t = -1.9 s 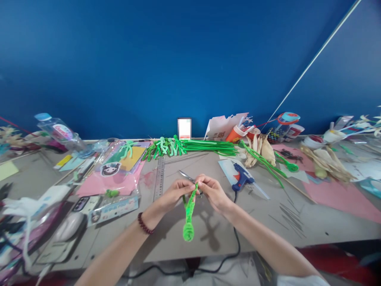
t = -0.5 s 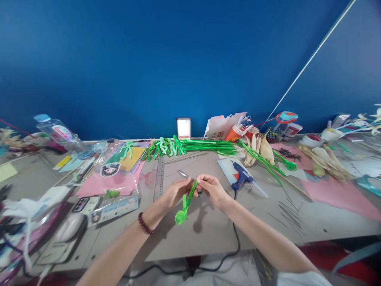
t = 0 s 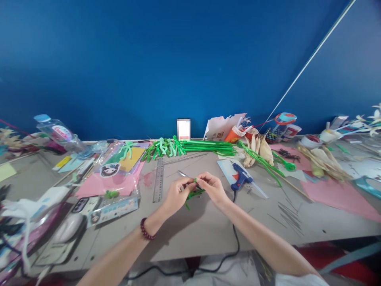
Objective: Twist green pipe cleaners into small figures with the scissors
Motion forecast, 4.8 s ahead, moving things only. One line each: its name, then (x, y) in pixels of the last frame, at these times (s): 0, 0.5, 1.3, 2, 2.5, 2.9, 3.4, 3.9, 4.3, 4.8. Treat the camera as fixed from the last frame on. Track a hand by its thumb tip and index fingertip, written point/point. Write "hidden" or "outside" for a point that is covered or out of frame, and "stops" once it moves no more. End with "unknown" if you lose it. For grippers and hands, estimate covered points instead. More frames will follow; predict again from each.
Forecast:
green pipe cleaner stick figure: (190, 195) (186, 201) (188, 200) (188, 205) (188, 205) (186, 200) (193, 190) (195, 188) stops
right hand: (206, 180)/(204, 181) (206, 181)/(203, 184) (206, 180)/(204, 183) (206, 182)/(204, 187) (205, 182)/(204, 190) (207, 179)/(204, 178) (207, 182)/(204, 182) stops

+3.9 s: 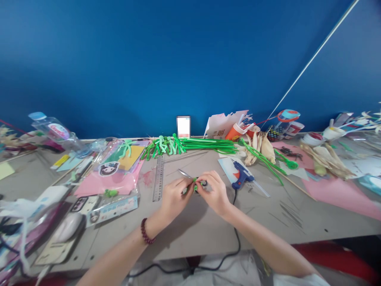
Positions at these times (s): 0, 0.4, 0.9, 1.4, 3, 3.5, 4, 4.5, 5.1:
green pipe cleaner stick figure: (195, 187) (194, 186) (195, 184) (188, 174) (187, 174) (184, 186) (184, 183) (183, 195) (183, 179)
left hand: (201, 184)/(203, 183) (200, 184)/(203, 182) (200, 185)/(202, 182) (198, 184)/(204, 178) (202, 187)/(206, 184) (194, 176)/(196, 172) (187, 167)/(187, 165) (195, 173)/(195, 174) (173, 159)/(190, 164)
right hand: (208, 181)/(205, 183) (209, 181)/(204, 181) (208, 180)/(205, 182) (212, 177)/(208, 176) (256, 181)/(252, 183) unknown

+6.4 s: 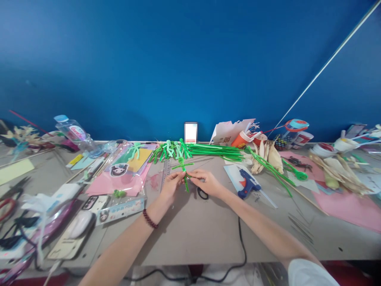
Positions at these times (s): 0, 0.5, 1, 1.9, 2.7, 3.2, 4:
green pipe cleaner stick figure: (185, 172) (183, 171) (184, 171) (192, 172) (196, 174) (193, 176) (191, 176)
left hand: (194, 173)/(194, 173) (192, 172)/(192, 173) (193, 172)/(193, 173) (201, 180)/(199, 175) (199, 182)/(198, 179) (198, 175)/(196, 172) (196, 175)/(195, 173)
right hand: (199, 179)/(192, 173) (200, 179)/(190, 172) (199, 179)/(192, 172) (199, 175)/(200, 175) (202, 176)/(200, 178) (202, 174)/(203, 182) (203, 172)/(201, 170)

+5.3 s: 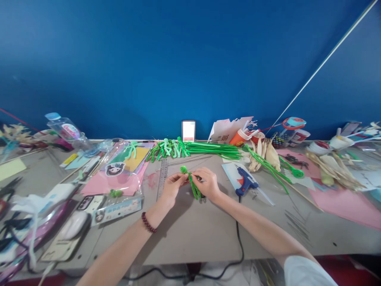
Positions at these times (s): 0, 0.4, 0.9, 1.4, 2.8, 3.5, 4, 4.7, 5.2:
green pipe cleaner stick figure: (191, 180) (189, 178) (190, 180) (191, 179) (189, 177) (193, 176) (185, 170) (184, 171) (185, 175)
left hand: (197, 176)/(194, 177) (195, 173)/(194, 175) (198, 176)/(196, 177) (197, 174)/(197, 174) (194, 177)/(196, 175) (200, 180)/(203, 176) (194, 174)/(191, 170) (193, 173)/(192, 175) (195, 173)/(194, 176)
right hand: (201, 174)/(197, 176) (200, 173)/(197, 172) (200, 175)/(200, 178) (200, 171)/(198, 171) (199, 172)/(200, 174) (203, 167)/(206, 170) (196, 175)/(196, 172) (196, 180)/(197, 179) (196, 179)/(195, 179)

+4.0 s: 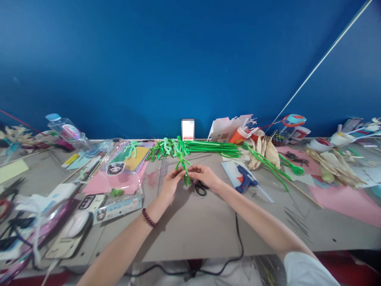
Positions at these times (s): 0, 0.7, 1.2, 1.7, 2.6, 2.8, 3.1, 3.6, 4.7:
left hand: (194, 173)/(191, 168) (193, 172)/(192, 173) (194, 172)/(194, 175) (196, 172)/(195, 175) (196, 173)/(193, 178) (196, 172)/(193, 179) (192, 170)/(191, 174) (190, 169)/(188, 174) (193, 170)/(194, 174)
right hand: (196, 173)/(196, 170) (195, 178)/(197, 178) stops

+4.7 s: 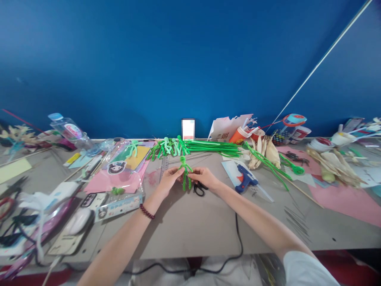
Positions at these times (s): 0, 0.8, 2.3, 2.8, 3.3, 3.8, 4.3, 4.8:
green pipe cleaner stick figure: (186, 171) (190, 167) (194, 167) (195, 167) (196, 170) (194, 172) (187, 165) (184, 169)
left hand: (193, 169)/(194, 173) (191, 172)/(194, 170) (189, 169)/(191, 167) (189, 168)/(191, 169) (197, 176)/(198, 179) (200, 179)/(198, 181) (195, 173)/(194, 173) (191, 168)/(190, 171)
right hand: (196, 175)/(196, 175) (199, 170)/(197, 170) (203, 164)/(203, 166) (204, 163)/(205, 165) (203, 165)/(202, 167) (203, 163)/(202, 171) (199, 172)/(197, 170) (198, 173)/(196, 172)

